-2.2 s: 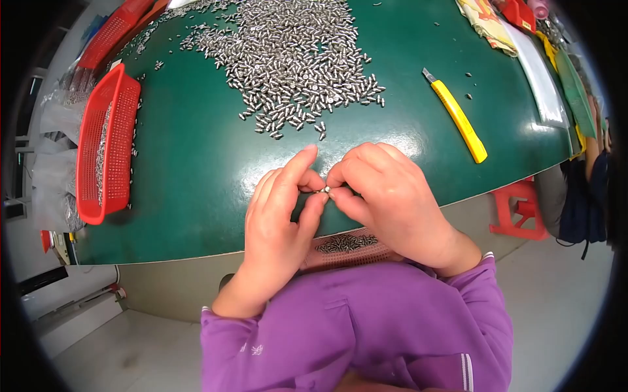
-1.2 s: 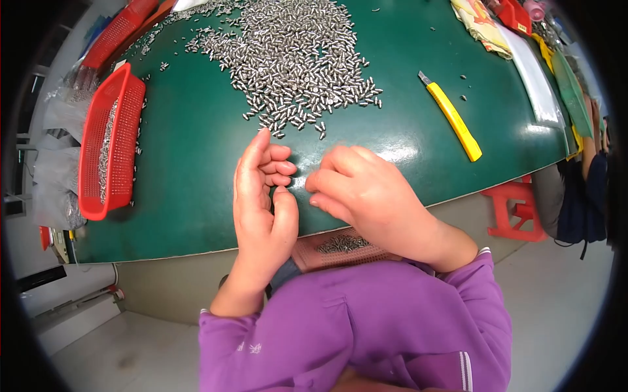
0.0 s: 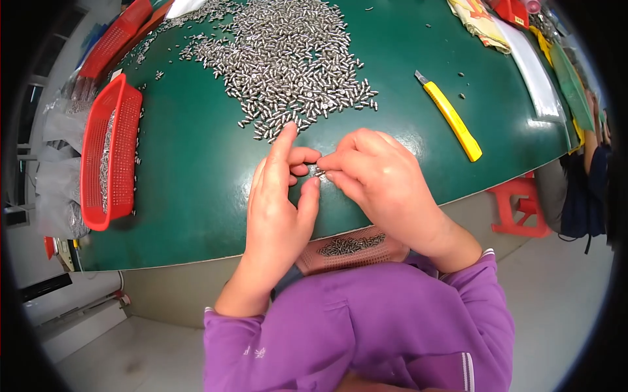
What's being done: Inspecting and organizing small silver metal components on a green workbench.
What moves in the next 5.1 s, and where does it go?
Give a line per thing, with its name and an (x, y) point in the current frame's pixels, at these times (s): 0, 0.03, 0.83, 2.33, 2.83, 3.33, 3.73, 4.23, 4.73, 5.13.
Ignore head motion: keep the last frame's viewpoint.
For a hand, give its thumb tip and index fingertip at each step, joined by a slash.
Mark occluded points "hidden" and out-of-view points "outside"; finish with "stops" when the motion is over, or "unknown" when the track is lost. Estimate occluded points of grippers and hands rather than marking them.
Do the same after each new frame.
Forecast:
small bunch of silver metal pins: (320, 172) (320, 173) (322, 180) (322, 186) (321, 190) (347, 244) hidden hidden hidden hidden
large pile of silver metal pins: (292, 67) (292, 67) (292, 67) (292, 67) (292, 67) (292, 67) (292, 67) (281, 50) (290, 61) (297, 81)
left hand: (310, 180)/(291, 120) (311, 180)/(293, 120) (315, 189)/(318, 158) (311, 192)/(313, 153) (311, 197)/(319, 161) (325, 241)/(348, 201) (264, 151)/(251, 111) (273, 110)/(270, 77) (268, 63)/(259, 38) (304, 161)/(278, 71)
right hand: (336, 177)/(334, 168) (336, 176)/(334, 166) (336, 182)/(347, 175) (336, 188)/(345, 181) (331, 193)/(335, 186) (355, 236)/(354, 224) (374, 128)/(370, 90) (317, 99)/(303, 72) (284, 67)/(273, 49) (316, 147)/(288, 81)

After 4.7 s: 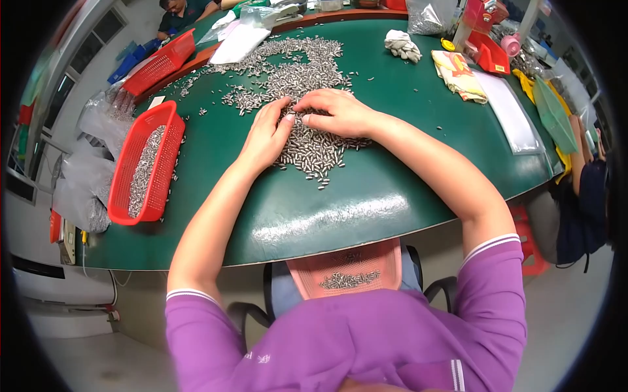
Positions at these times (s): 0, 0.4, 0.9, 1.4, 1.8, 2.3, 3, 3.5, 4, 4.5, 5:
large pile of silver metal pins: (309, 120) (314, 135) (317, 137) (319, 152) stops
small bunch of silver metal pins: hidden hidden hidden hidden hidden (329, 211) (334, 219) (332, 223) stops
left hand: (292, 119)/(286, 98) (314, 199)/(300, 127) unknown
right hand: (305, 124)/(297, 108) (325, 188)/(307, 135) (329, 204)/(310, 165) (371, 183)/(365, 169) (343, 216)/(341, 204) (345, 216)/(341, 209) (346, 225)/(344, 212) (346, 228)/(343, 215) (344, 225)/(342, 215) (343, 229)/(343, 219) (343, 228)/(344, 220)

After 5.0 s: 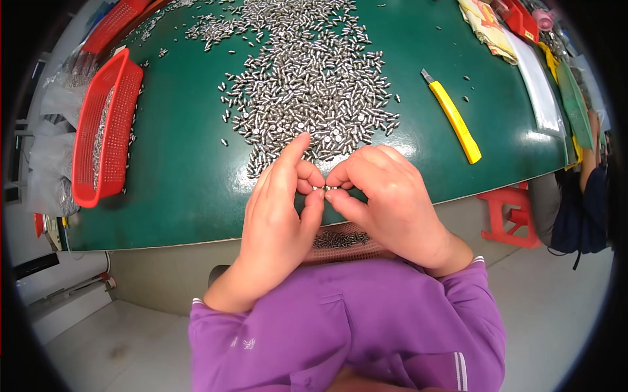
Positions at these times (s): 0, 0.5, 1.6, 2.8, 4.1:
small bunch of silver metal pins: hidden hidden (317, 167) (314, 181) (316, 183)
left hand: (312, 194)/(306, 133) (310, 198)/(303, 134) (307, 179)/(296, 120) (307, 190)/(298, 131) (307, 193)/(295, 133)
right hand: (338, 192)/(341, 183) (336, 191)/(340, 183) (336, 172)/(333, 162) (339, 189)/(337, 181) (333, 190)/(332, 179)

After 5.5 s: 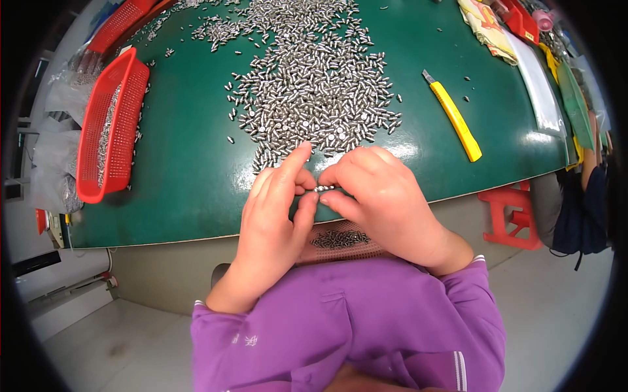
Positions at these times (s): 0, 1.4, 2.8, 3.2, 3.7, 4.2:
small bunch of silver metal pins: hidden (316, 170) (319, 179) (321, 188) stops
left hand: (307, 198)/(308, 143) (308, 176)/(302, 120) (309, 186)/(302, 132) (312, 193)/(305, 139) (310, 198)/(308, 138) (307, 194)/(307, 136)
right hand: (333, 199)/(336, 185) (332, 178)/(331, 169) (335, 186)/(337, 178) (337, 193)/(341, 184) (341, 195)/(343, 182) (342, 188)/(342, 182)

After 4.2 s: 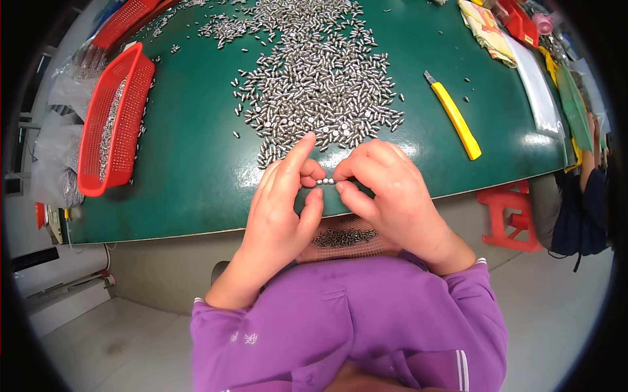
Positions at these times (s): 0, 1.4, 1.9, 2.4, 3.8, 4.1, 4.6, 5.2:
small bunch of silver metal pins: (327, 181) (327, 181) (328, 182) (351, 223) hidden hidden hidden hidden
left hand: (310, 190)/(313, 132) (312, 187)/(315, 135) (319, 188)/(319, 136) (330, 231)/(345, 175) (320, 179)/(325, 129) (316, 182)/(326, 134) (318, 186)/(316, 128) (322, 187)/(322, 130)
right hand: (346, 184)/(346, 178) (347, 184)/(349, 175) (349, 186)/(346, 173) (369, 203)/(368, 191) (345, 182)/(344, 169) (345, 183)/(346, 171) (347, 182)/(345, 166) (348, 183)/(351, 167)

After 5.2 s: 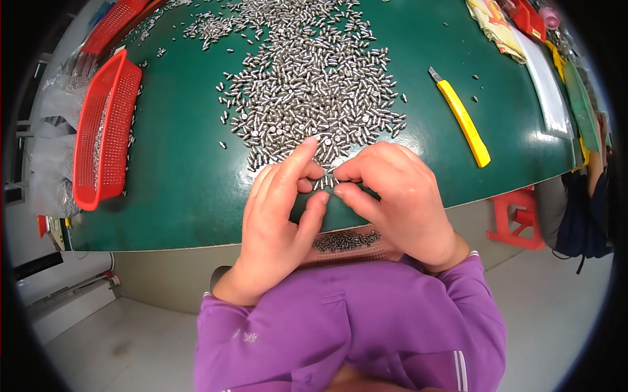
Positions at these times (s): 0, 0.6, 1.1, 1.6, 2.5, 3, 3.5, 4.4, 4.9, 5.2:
small bunch of silver metal pins: (326, 182) (325, 185) (327, 189) (326, 190) (327, 189) (324, 188) (324, 186) (330, 191) (327, 191) (327, 203)
left hand: (317, 196)/(313, 136) (320, 194)/(324, 141) (319, 195)/(326, 143) (320, 196)/(329, 146) (320, 197)/(324, 143) unknown
right hand: (344, 192)/(347, 176) (349, 187)/(346, 177) (358, 191)/(351, 182) (348, 200)/(341, 183) (349, 193)/(329, 174) (346, 199)/(333, 180) (346, 192)/(346, 180) (344, 195)/(345, 189) unknown

